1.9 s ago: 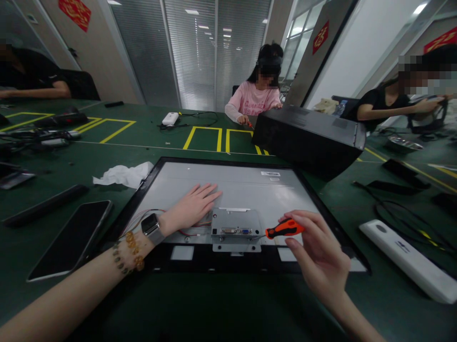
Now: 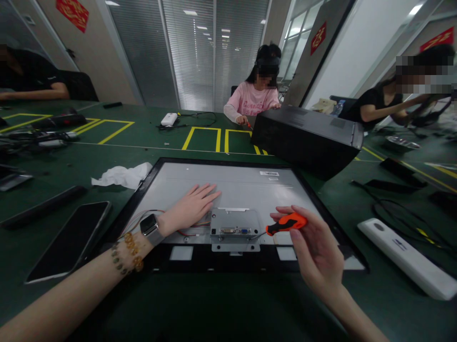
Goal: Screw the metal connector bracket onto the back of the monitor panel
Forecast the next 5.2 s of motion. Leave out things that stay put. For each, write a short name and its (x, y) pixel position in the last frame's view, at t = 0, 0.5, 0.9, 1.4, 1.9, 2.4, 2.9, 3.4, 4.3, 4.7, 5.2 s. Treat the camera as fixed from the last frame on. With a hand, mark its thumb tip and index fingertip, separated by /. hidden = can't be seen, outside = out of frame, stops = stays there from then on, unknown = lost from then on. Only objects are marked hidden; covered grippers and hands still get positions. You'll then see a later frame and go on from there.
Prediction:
orange and black screwdriver: (280, 226) (277, 233) (278, 232) (278, 231) (279, 231) (278, 230) (279, 230) (282, 236) (280, 226) (283, 236) (281, 230)
right hand: (294, 233)/(294, 210) (288, 242)/(292, 222) (291, 241)/(293, 223) (293, 238)/(292, 223) (295, 238)/(291, 220) (296, 237)/(293, 217) (297, 238)/(293, 218) (299, 236)/(293, 226) (295, 233)/(295, 210) (293, 234)/(292, 223) (296, 236)/(291, 215)

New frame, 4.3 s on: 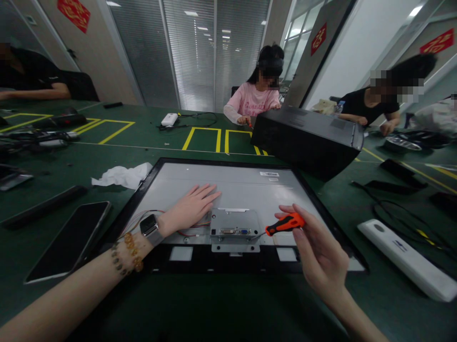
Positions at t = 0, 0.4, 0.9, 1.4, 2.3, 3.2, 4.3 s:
orange and black screwdriver: (280, 226) (283, 236) (281, 231) (280, 231) stops
right hand: (294, 233)/(294, 210) (293, 234)/(291, 224) (295, 237)/(291, 216) (291, 239)/(294, 218) (294, 241)/(290, 225) (291, 241)/(291, 219) (295, 245)/(291, 220)

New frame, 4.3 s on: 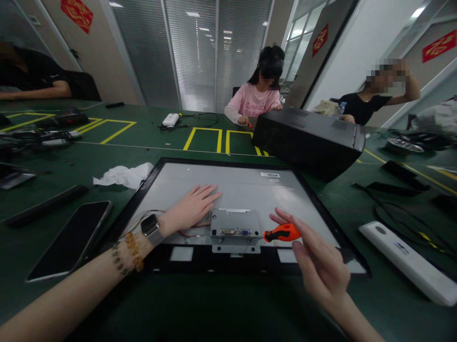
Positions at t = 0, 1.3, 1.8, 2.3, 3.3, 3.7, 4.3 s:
right hand: (296, 246)/(293, 221) (292, 243)/(289, 224) (294, 244)/(288, 223) (296, 244)/(287, 223) (294, 244)/(288, 222) (290, 243)/(288, 224) (290, 239)/(292, 221)

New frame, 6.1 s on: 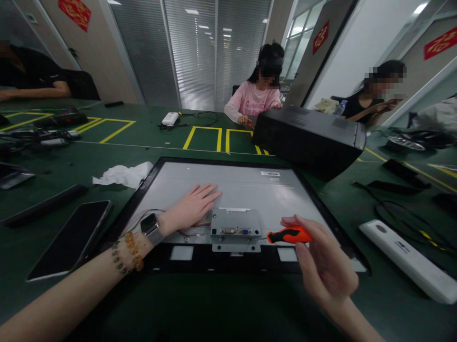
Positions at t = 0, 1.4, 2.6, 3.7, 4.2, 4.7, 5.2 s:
orange and black screwdriver: (283, 236) (263, 235) (256, 238) (255, 240) (258, 240) stops
left hand: (211, 204)/(221, 195) (211, 204)/(221, 194) (210, 205)/(220, 195) (210, 204)/(220, 195) (219, 231)/(215, 231) (218, 239)/(217, 244) (216, 238)/(218, 241)
right hand: (299, 245)/(300, 221) (274, 245)/(280, 226) (267, 248)/(269, 228) (267, 250)/(268, 236) (269, 249)/(271, 234) (270, 249)/(271, 232) (271, 248)/(273, 231)

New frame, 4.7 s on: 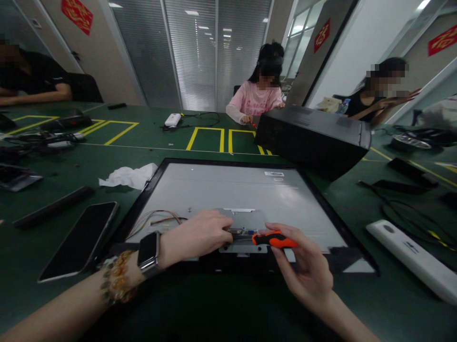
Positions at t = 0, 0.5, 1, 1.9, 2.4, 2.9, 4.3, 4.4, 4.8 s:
orange and black screwdriver: (268, 239) (270, 240) (270, 239) (270, 239) (269, 239) (266, 238) (256, 233) (255, 232) (253, 228)
left hand: (225, 240)/(225, 244) (223, 238)/(226, 242) (229, 244)/(226, 249) (226, 243)/(224, 245) (225, 241)/(221, 247) (225, 237)/(222, 243) (208, 199)/(215, 191) (208, 199)/(216, 191) (210, 202)/(218, 193)
right hand: (279, 249)/(282, 233) (280, 249)/(283, 232) (280, 249)/(282, 231) (280, 249)/(283, 232) (281, 248)/(286, 231) (277, 248)/(279, 227) (265, 236)/(256, 214) (268, 234)/(257, 209) (269, 231)/(259, 205)

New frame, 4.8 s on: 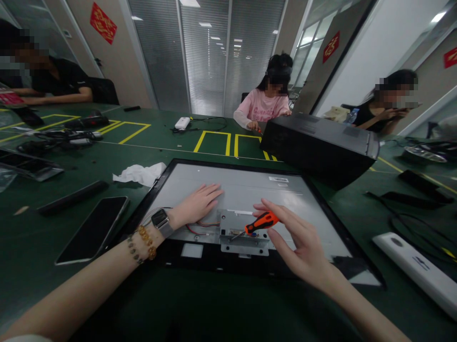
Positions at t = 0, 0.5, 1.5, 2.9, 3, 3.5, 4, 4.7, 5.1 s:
orange and black screwdriver: (257, 224) (255, 226) (255, 227) (264, 230) (264, 230) (266, 230) (269, 231) (284, 225) (284, 225)
right hand: (271, 229)/(263, 202) (266, 232)/(260, 205) (263, 232)/(257, 212) (272, 234)/(269, 225) (272, 234)/(269, 226) (273, 234)/(270, 226) (272, 230)/(273, 226) (286, 219)/(288, 219) (285, 219)/(285, 218)

